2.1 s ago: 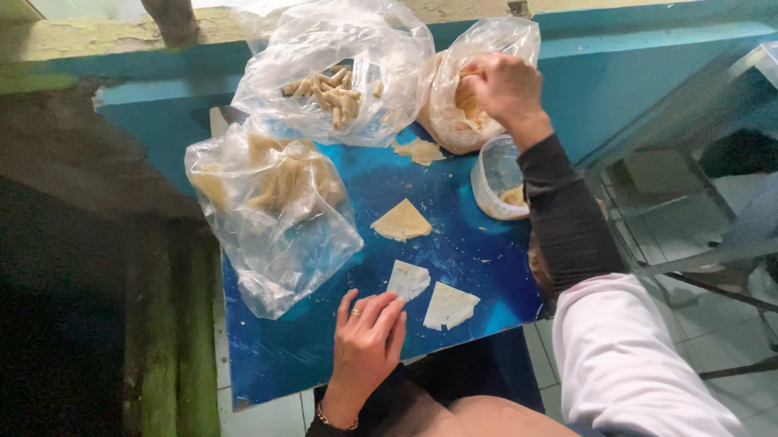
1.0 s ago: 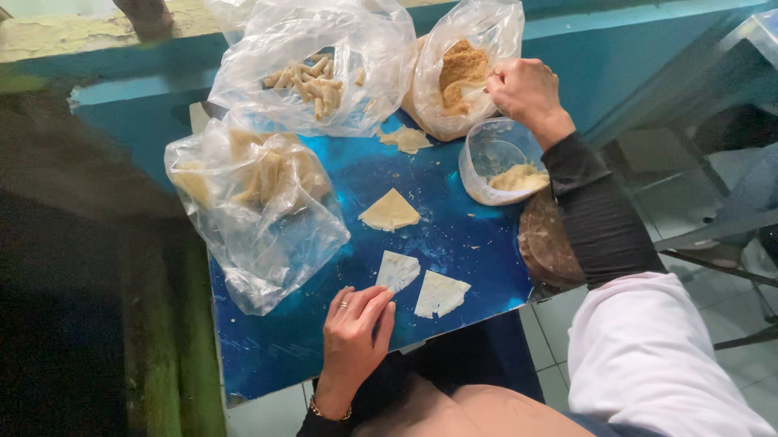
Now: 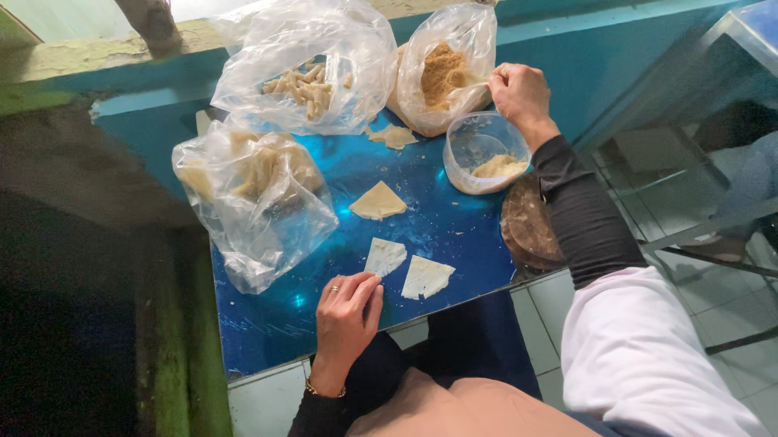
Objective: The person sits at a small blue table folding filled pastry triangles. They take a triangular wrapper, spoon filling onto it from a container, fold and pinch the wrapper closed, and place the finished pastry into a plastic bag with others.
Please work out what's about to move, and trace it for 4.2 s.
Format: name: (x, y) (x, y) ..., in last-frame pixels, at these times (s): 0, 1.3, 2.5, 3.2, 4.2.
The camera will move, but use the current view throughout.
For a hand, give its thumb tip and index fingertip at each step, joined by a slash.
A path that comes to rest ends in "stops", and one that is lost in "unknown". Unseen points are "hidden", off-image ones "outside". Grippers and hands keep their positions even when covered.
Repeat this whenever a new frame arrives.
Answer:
small plastic spoon: (466, 79) (444, 261) hidden (435, 98) (435, 98)
left hand: (379, 288)/(377, 281) (425, 294)/(429, 269) (404, 300)/(396, 292) (414, 290)/(408, 289) (423, 279)/(417, 278)
right hand: (492, 73)/(491, 77) (466, 250)/(460, 245) (443, 85)/(441, 79) (442, 272)/(446, 265) (428, 277)/(431, 266)

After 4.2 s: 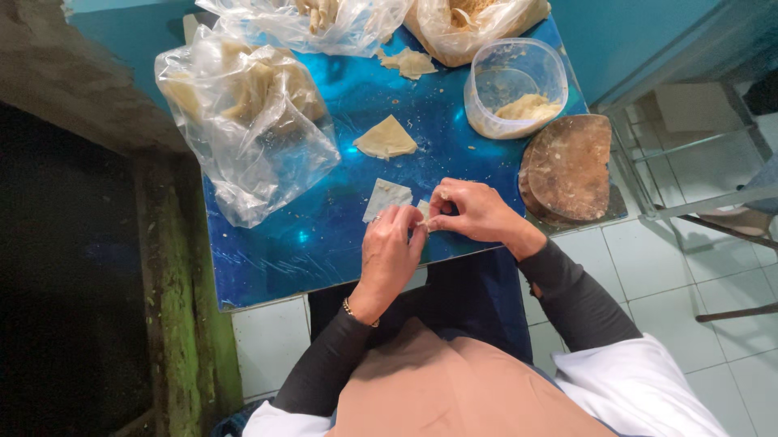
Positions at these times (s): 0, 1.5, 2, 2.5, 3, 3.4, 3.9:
thin triangular pastry wrapper: (424, 216) (424, 212) (425, 207) (426, 205) (429, 192) (304, 69) hidden
left hand: (426, 227)/(420, 225) (425, 229)/(425, 221) (421, 214)/(418, 214) (424, 215)/(420, 207) (423, 194)/(417, 191) (300, 84)/(293, 88) (389, 215)/(391, 199)
right hand: (432, 225)/(436, 214) (430, 216)/(433, 211) (429, 213)/(431, 207) (431, 208)/(431, 200) (439, 204)/(427, 172) (426, 185)/(423, 160) (440, 200)/(423, 191)

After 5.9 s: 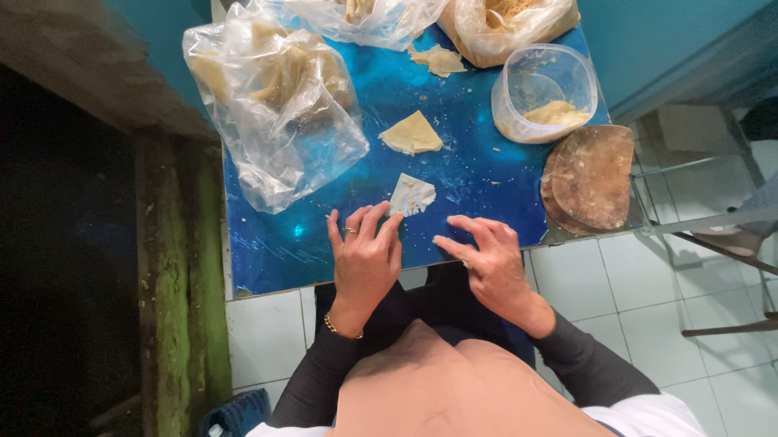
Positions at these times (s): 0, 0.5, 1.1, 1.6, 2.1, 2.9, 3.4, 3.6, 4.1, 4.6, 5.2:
small plastic spoon: (496, 18) (496, 18) (496, 18) (496, 18) (496, 18) (496, 18) (504, 11) (506, 8) outside (524, 7) (428, 188)
left hand: (395, 236)/(398, 216) (395, 236)/(398, 216) (390, 238)/(393, 218) (391, 240)/(395, 220) (395, 241)/(397, 220) (392, 241)/(394, 222) (392, 243)/(395, 224) (391, 242)/(394, 223) (389, 237)/(392, 221) (386, 229)/(393, 215) (396, 208)/(408, 186)
right hand: (475, 260)/(438, 239) (458, 217)/(426, 197) (558, 87)/(552, 78) (533, 144)/(538, 125) (440, 190)/(403, 177) (508, 25)/(513, 18) (499, 14)/(492, 16) outside/(524, 0) outside outside (440, 175)/(439, 172)

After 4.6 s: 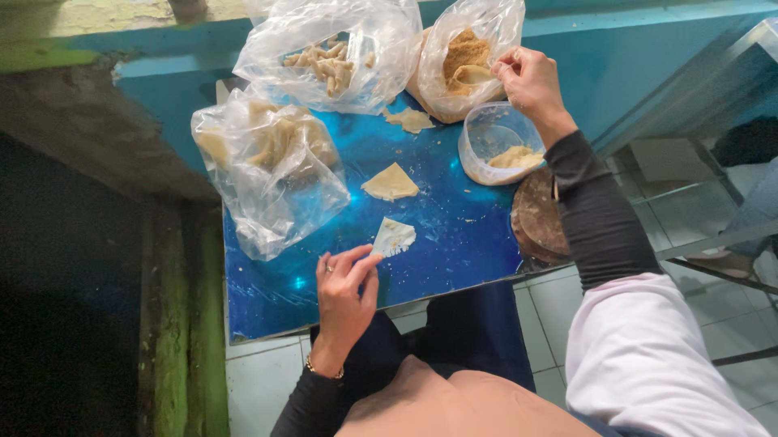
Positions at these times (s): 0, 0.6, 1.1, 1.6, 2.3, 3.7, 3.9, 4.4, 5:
small plastic spoon: (477, 74) (405, 228) (412, 216) (482, 65) hidden hidden hidden hidden hidden
left hand: (373, 270)/(379, 256) (383, 251)/(391, 230) (384, 253)/(394, 236) (375, 262)/(368, 251) (384, 245)/(382, 244) (389, 229)/(383, 225) (388, 232)/(383, 227) (388, 226)/(383, 226) (386, 224)/(382, 223)
right hand: (494, 64)/(499, 63) (420, 217)/(419, 214) (430, 205)/(425, 201) (511, 50)/(510, 50) (412, 229)/(415, 224) (405, 237)/(398, 230) (399, 235)/(396, 230) stops

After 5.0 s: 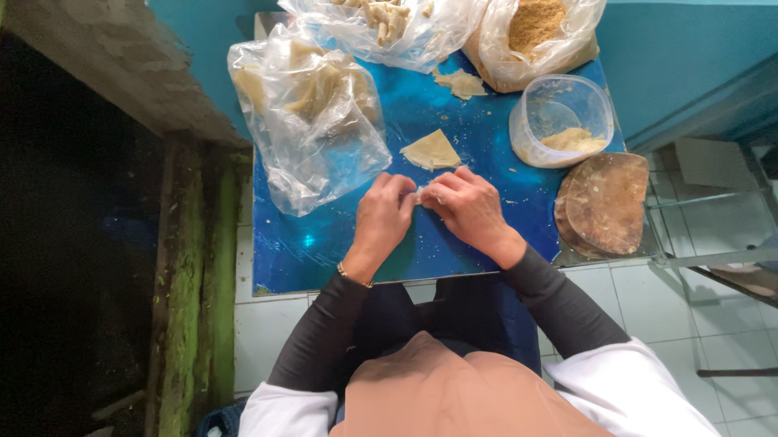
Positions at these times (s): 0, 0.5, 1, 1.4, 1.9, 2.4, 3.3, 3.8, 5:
thin triangular pastry wrapper with frayed edge: (418, 194) (419, 188) (422, 185) outside outside (415, 8) stops
thin triangular pastry wrapper: hidden hidden hidden hidden hidden hidden (429, 146) (430, 148) (458, 205)
left hand: (417, 194)/(414, 192) (417, 191)/(413, 190) (416, 183)/(414, 187) (415, 187)/(413, 193) (423, 192)/(416, 198) (419, 193)/(414, 196) (422, 191)/(432, 163) (422, 187)/(430, 163) (428, 168)/(430, 157)
right hand: (429, 203)/(429, 198) (431, 194)/(427, 189) (432, 190)/(430, 181) outside outside (432, 163)/(433, 154) (436, 140)/(435, 141) (437, 141)/(434, 142) (479, 231)/(457, 205)

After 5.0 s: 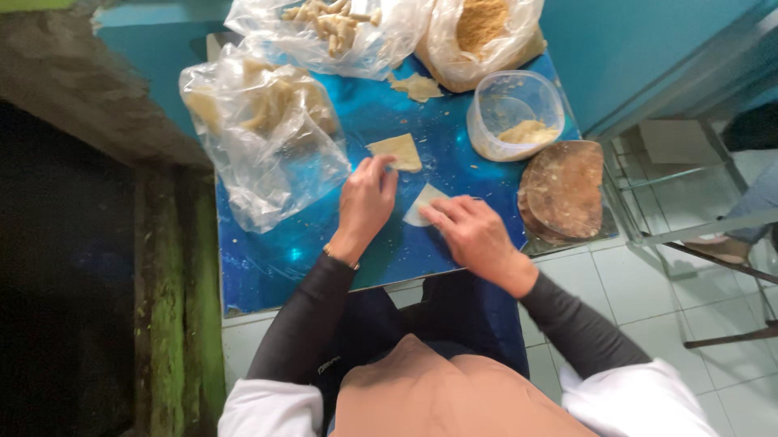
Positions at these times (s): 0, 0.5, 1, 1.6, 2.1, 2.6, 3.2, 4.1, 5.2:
small plastic spoon: hidden hidden hidden hidden hidden hidden hidden (480, 95) (448, 196)
left hand: (394, 172)/(395, 161) (408, 234)/(412, 226) (412, 233)/(412, 225) (409, 232)/(414, 222) (413, 230)/(414, 222) (412, 236)/(411, 230) (412, 236)/(406, 235) (406, 230)/(404, 223) (413, 231)/(417, 216)
right hand: (449, 229)/(425, 205) (520, 163)/(521, 132) (528, 151)/(534, 150) (459, 201)/(429, 186) (466, 192)/(437, 177) (484, 181)/(466, 174) (484, 53)/(488, 50) (515, 90)/(510, 90) (478, 192)/(474, 187)

